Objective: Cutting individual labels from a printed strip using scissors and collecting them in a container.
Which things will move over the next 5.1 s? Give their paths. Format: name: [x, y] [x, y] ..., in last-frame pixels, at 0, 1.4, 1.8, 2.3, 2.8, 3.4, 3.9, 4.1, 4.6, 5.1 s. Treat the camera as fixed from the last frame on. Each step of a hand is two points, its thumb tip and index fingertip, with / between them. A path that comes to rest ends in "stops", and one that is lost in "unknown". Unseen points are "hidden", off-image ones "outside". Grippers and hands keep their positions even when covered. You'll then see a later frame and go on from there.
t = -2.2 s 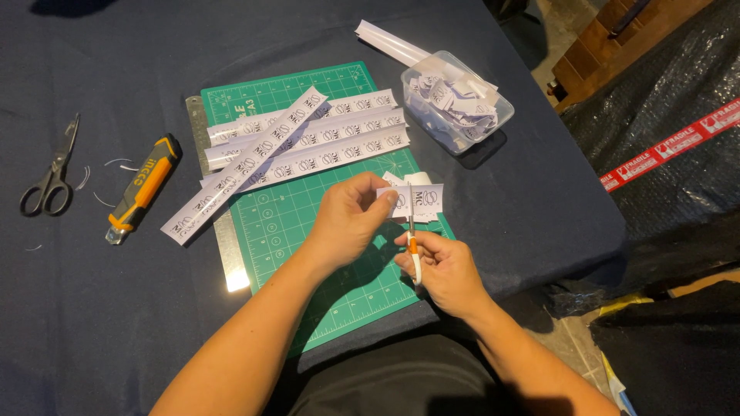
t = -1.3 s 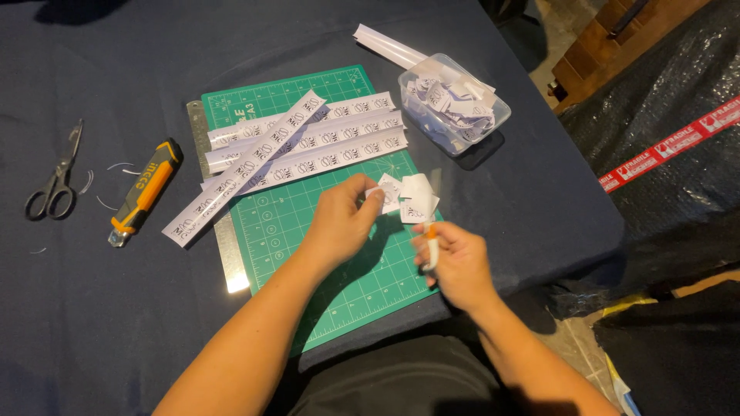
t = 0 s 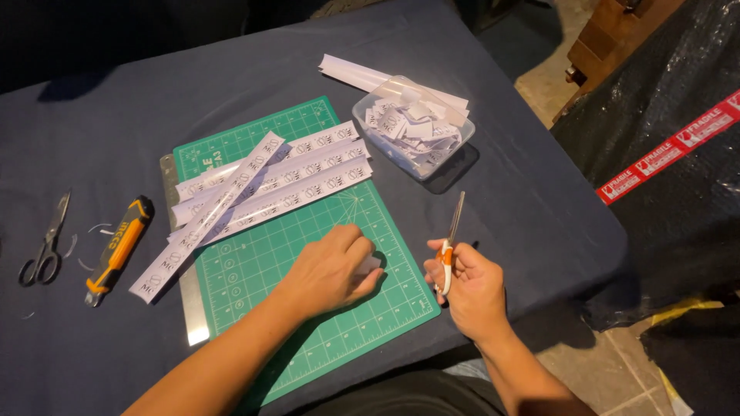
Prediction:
orange and white scissors: [449, 252] [453, 242] [463, 239] [452, 231] [450, 233] [443, 236] [415, 254] [374, 277] [345, 278] [343, 279]
printed label strip: [208, 216] [208, 216] [208, 216] [208, 215] [224, 266] [250, 285] [206, 273] [193, 278] [191, 284] [193, 285]
bunch of cut labels: [369, 263] [354, 220] [374, 111] hidden hidden hidden hidden hidden hidden hidden
left hand: [378, 270]/[364, 254] [365, 207]/[355, 214] [379, 116]/[373, 109] [270, 177]/[245, 180] [301, 245]/[302, 220] [330, 250]/[322, 250] [299, 223]/[293, 235] [294, 229]/[288, 240] [294, 237]/[291, 247] [296, 240]/[293, 250]
right hand: [426, 262]/[431, 246] [433, 252]/[433, 241] [441, 246]/[440, 237] [433, 246]/[439, 222] [432, 249]/[439, 222] [423, 252]/[433, 221] [400, 279]/[403, 250] [365, 307]/[364, 278] [337, 301]/[334, 276] [334, 301]/[331, 276]

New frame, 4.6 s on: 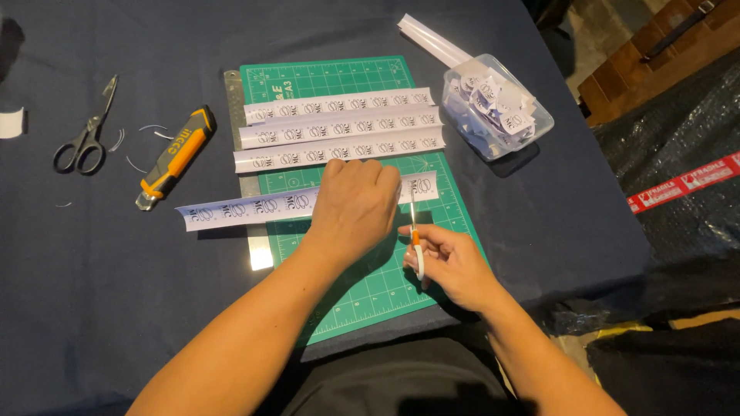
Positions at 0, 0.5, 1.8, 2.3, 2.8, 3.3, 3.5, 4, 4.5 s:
orange and white scissors: [415, 236] [414, 236] [413, 238] [412, 237] [413, 238] [413, 238] [424, 233] [467, 199] [422, 245]
printed label strip: [308, 203] [320, 203] [326, 203] [326, 204] [327, 206] [316, 207] [316, 207] [340, 203] [351, 200]
left hand: [387, 183]/[380, 194] [395, 186]/[387, 196] [395, 185]/[388, 199] [396, 182]/[387, 198] [394, 181]/[388, 201] [393, 182]/[389, 202] [397, 184]/[391, 204] [395, 190]/[389, 200] [394, 187]/[387, 199]
right hand: [407, 255]/[400, 232] [405, 255]/[398, 232] [405, 259]/[399, 234] [404, 261]/[399, 233] [405, 260]/[399, 235] [404, 258]/[399, 236] [409, 249]/[407, 228] [440, 204]/[450, 186] [406, 261]/[405, 240]

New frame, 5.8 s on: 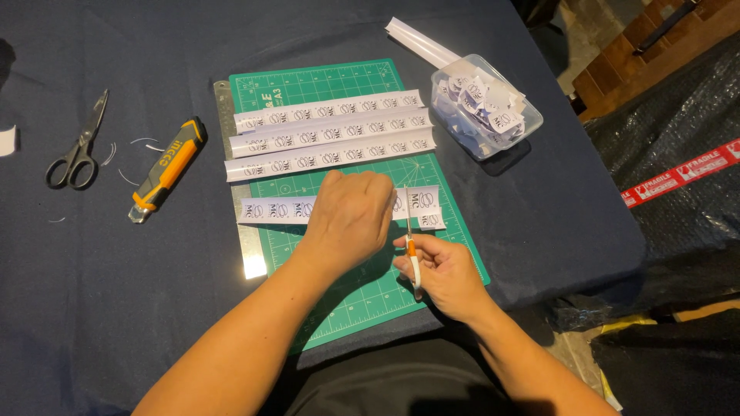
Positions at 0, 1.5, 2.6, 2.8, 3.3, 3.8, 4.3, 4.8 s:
orange and white scissors: [410, 245] [454, 204] [414, 247] [414, 247] [414, 247] [414, 247] [453, 202] [419, 249]
printed label strip: [338, 206] [347, 206] [358, 209] [358, 209] [358, 209] [343, 210] [357, 210] [362, 206]
left hand: [385, 189]/[383, 203] [384, 192]/[378, 200] [392, 196]/[384, 208] [392, 196]/[385, 207] [391, 194]/[384, 206] [392, 194]/[385, 206] [396, 202]/[386, 208] [391, 196]/[382, 203]
right hand: [398, 262]/[398, 245] [432, 217]/[435, 202] [401, 261]/[398, 246] [401, 262]/[398, 247] [398, 265]/[399, 249] [399, 263]/[399, 249] [424, 213]/[433, 194] [406, 264]/[402, 245]

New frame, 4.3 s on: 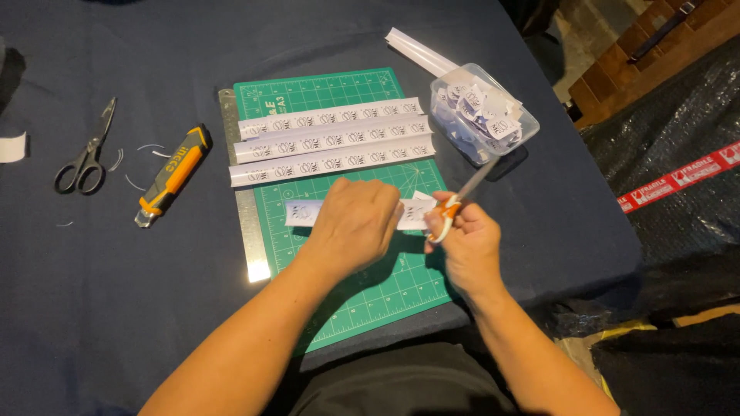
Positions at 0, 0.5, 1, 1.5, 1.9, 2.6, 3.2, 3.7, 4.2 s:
orange and white scissors: [452, 206] [419, 252] [411, 251] [410, 250] [409, 250] [413, 249] [451, 212] [410, 252] [409, 252]
printed label strip: [358, 214] [364, 209] [366, 213] [365, 212] [363, 212] [350, 213] [370, 207] [377, 212] [377, 213]
left hand: [397, 206]/[387, 212] [392, 200]/[383, 206] [392, 200]/[384, 211] [393, 197]/[383, 211] [391, 197]/[383, 210] [391, 196]/[383, 212] [385, 194]/[379, 206] [391, 202]/[386, 214] [390, 203]/[385, 215]
right hand: [424, 217]/[433, 198] [407, 266]/[403, 248] [397, 266]/[395, 248] [396, 265]/[396, 250] [395, 266]/[396, 251] [397, 260]/[398, 247] [431, 223]/[431, 210] [395, 270]/[394, 248] [396, 269]/[395, 250]

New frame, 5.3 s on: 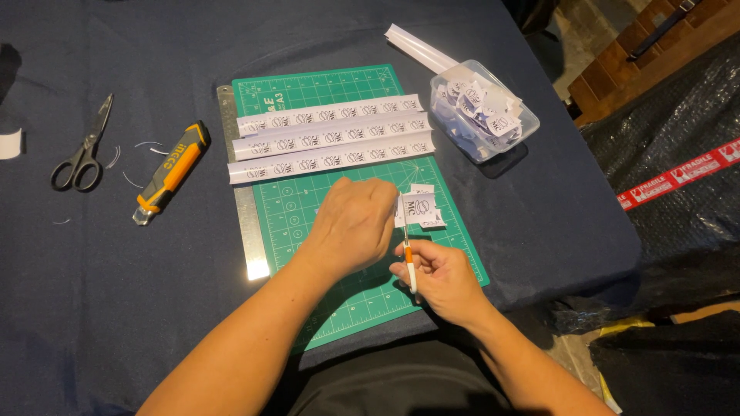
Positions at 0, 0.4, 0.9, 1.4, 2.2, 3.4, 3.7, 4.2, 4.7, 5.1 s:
orange and white scissors: [408, 252] [408, 252] [436, 217] [428, 242] [408, 248] [407, 247] [407, 247] [407, 249] [439, 217] [457, 201]
printed label strip: [377, 211] [364, 213] [375, 217] [391, 200] [398, 207] [398, 207] [398, 207] [396, 208] [404, 221] [372, 265]
left hand: [391, 201]/[385, 216] [389, 202]/[384, 216] [401, 217]/[396, 221] [384, 193]/[377, 200] [387, 203]/[383, 209] [388, 199]/[384, 209] [389, 199]/[385, 209] [388, 196]/[383, 210] [399, 208]/[398, 212] [390, 196]/[392, 172]
right hand: [396, 269]/[396, 254] [394, 269]/[396, 255] [410, 227]/[419, 206] [417, 253]/[409, 240] [395, 261]/[393, 246] [394, 261]/[392, 250] [394, 263]/[394, 251] [393, 264]/[393, 252] [415, 227]/[419, 211] [430, 209]/[441, 192]

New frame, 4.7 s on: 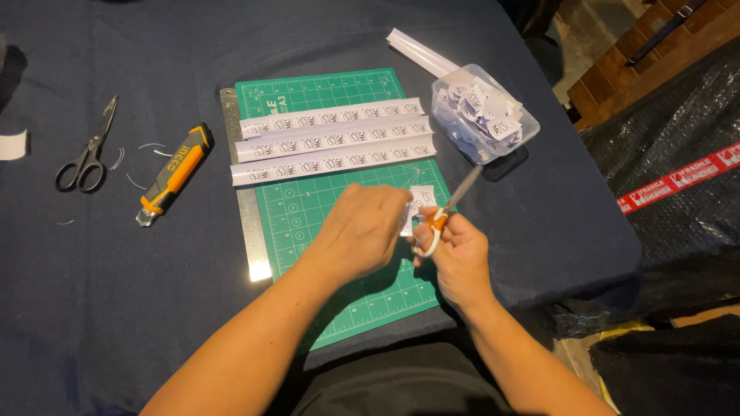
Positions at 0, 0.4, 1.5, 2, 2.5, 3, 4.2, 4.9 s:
orange and white scissors: [441, 220] [459, 204] [430, 240] [404, 238] [404, 239] [403, 241] [403, 240] [498, 221]
printed label strip: [406, 223] [374, 267] [387, 191] [402, 202] [404, 201] [403, 199] [389, 199] [419, 207]
left hand: [401, 210]/[400, 214] [392, 199]/[394, 175] [370, 184]/[374, 184] [388, 192]/[394, 188] [384, 190]/[390, 185] [382, 189]/[387, 184] [380, 189]/[387, 185] [416, 190]/[411, 198]
right hand: [416, 229]/[421, 213] [432, 212]/[442, 195] [416, 249]/[412, 234] [388, 252]/[386, 237] [390, 251]/[387, 237] [389, 254]/[388, 237] [387, 253]/[388, 242] [480, 227]/[475, 222]

